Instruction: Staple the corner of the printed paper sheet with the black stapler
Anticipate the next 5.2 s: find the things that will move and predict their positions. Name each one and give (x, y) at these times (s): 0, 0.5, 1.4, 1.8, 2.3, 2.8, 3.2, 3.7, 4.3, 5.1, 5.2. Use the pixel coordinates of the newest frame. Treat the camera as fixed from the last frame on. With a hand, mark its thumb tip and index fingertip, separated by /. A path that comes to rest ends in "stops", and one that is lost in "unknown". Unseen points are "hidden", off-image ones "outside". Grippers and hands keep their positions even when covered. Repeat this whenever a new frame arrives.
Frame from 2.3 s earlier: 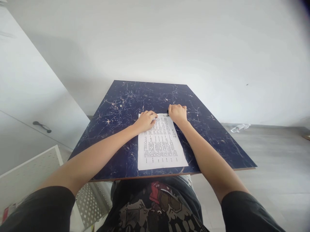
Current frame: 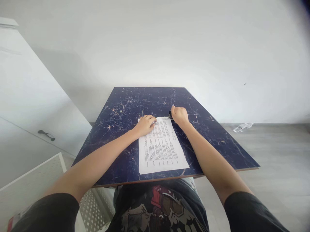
black stapler: (171, 115) (175, 114) (160, 121) (159, 120) (163, 119) (163, 119) (163, 119) (162, 119) (163, 113) (154, 116) (154, 116)
left hand: (154, 124)/(157, 122) (154, 124)/(157, 123) (154, 126)/(156, 122) (158, 128)/(156, 121) (155, 124)/(156, 119) (155, 125)/(154, 117) (154, 125)/(154, 117) (152, 123)/(153, 121) (142, 108)/(147, 110) (142, 109)/(145, 113) (141, 110)/(144, 113)
right hand: (174, 107)/(173, 114) (178, 105)/(176, 113) (162, 108)/(162, 118) (160, 109)/(160, 118) (171, 111)/(174, 118) (171, 112)/(173, 118) (170, 110)/(172, 118) (165, 123)/(166, 120) (165, 116)/(167, 113) (161, 120)/(153, 119) (161, 118)/(154, 118)

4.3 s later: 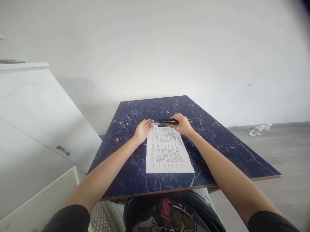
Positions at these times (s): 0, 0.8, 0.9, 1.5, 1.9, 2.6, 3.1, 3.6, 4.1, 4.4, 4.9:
black stapler: (167, 122) (158, 126) (158, 126) (165, 127) (163, 129) (159, 130) (164, 130) stops
left hand: (146, 119)/(151, 120) (146, 120)/(150, 123) (145, 121)/(148, 123) (140, 120)/(141, 121) unknown
right hand: (168, 125)/(170, 122) (164, 129)/(157, 129) (165, 128)/(158, 127) (166, 130)/(168, 126) (163, 133)/(164, 128) (159, 130)/(157, 131) (182, 112)/(181, 112) (188, 117)/(189, 116) (189, 118)/(190, 116) (189, 117)/(187, 116) (186, 118)/(184, 117)

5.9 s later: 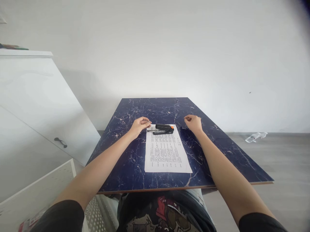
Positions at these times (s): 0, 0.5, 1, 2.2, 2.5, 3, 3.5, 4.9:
left hand: (151, 123)/(149, 122) (153, 125)/(152, 123) (153, 125)/(153, 122) (154, 132)/(154, 130) (153, 133)/(153, 130) (148, 131)/(149, 128) (152, 130)/(152, 128) (155, 130)/(158, 129)
right hand: (186, 120)/(184, 119) (186, 120)/(184, 119) (186, 120)/(184, 119) (185, 120)/(183, 120) (184, 120)/(182, 120) (172, 130)/(169, 126) (171, 131)/(170, 127) (169, 132)/(170, 128)

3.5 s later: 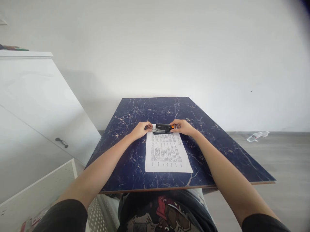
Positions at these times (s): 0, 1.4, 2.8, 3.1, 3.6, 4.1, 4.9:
black stapler: (164, 128) (165, 128) (166, 129) (177, 128) (196, 128) stops
printed paper sheet: (166, 148) (166, 148) (168, 148) (183, 148) (203, 146) stops
left hand: (152, 130)/(153, 128) (155, 130)/(158, 129) (144, 126)/(147, 123) stops
right hand: (171, 131)/(170, 126) (170, 132)/(170, 128) (171, 132)/(170, 128) (184, 131)/(182, 128) (203, 132)/(200, 126) (166, 131)/(172, 133) (164, 137)/(167, 137)

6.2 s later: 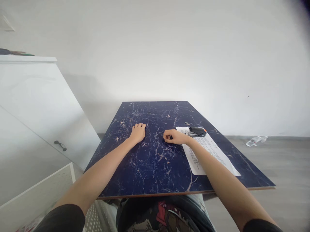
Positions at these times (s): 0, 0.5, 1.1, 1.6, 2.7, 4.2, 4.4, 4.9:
black stapler: (197, 131) (197, 131) (190, 132) (162, 135) (147, 138) (130, 139) stops
printed paper sheet: (204, 151) (204, 151) (198, 151) (165, 156) (146, 160) (127, 162) stops
left hand: (144, 129)/(146, 127) (144, 130)/(146, 127) (144, 130)/(146, 127) (140, 126)/(144, 127) (150, 138)/(156, 137) (106, 131)/(105, 133) stops
right hand: (166, 141)/(167, 142) (195, 123)/(195, 121) (196, 135)/(190, 131) (167, 138)/(160, 131) (186, 124)/(182, 124) (136, 126)/(133, 125) (152, 127)/(150, 129) (164, 130)/(162, 131)

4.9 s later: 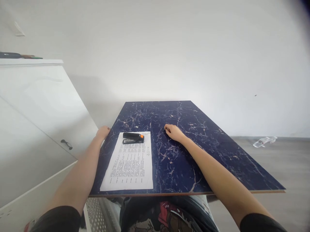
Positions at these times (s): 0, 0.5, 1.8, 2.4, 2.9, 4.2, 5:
black stapler: (133, 138) (133, 138) (181, 123) (186, 128) (183, 130) (175, 129) (175, 130)
printed paper sheet: (130, 161) (130, 161) (166, 158) (165, 158) (166, 161) stops
right hand: (167, 130)/(165, 131) (151, 138)/(151, 128) (181, 125)/(180, 120) (187, 129)/(184, 125) (182, 132)/(179, 128) (176, 122)/(175, 126) (176, 123)/(175, 126)

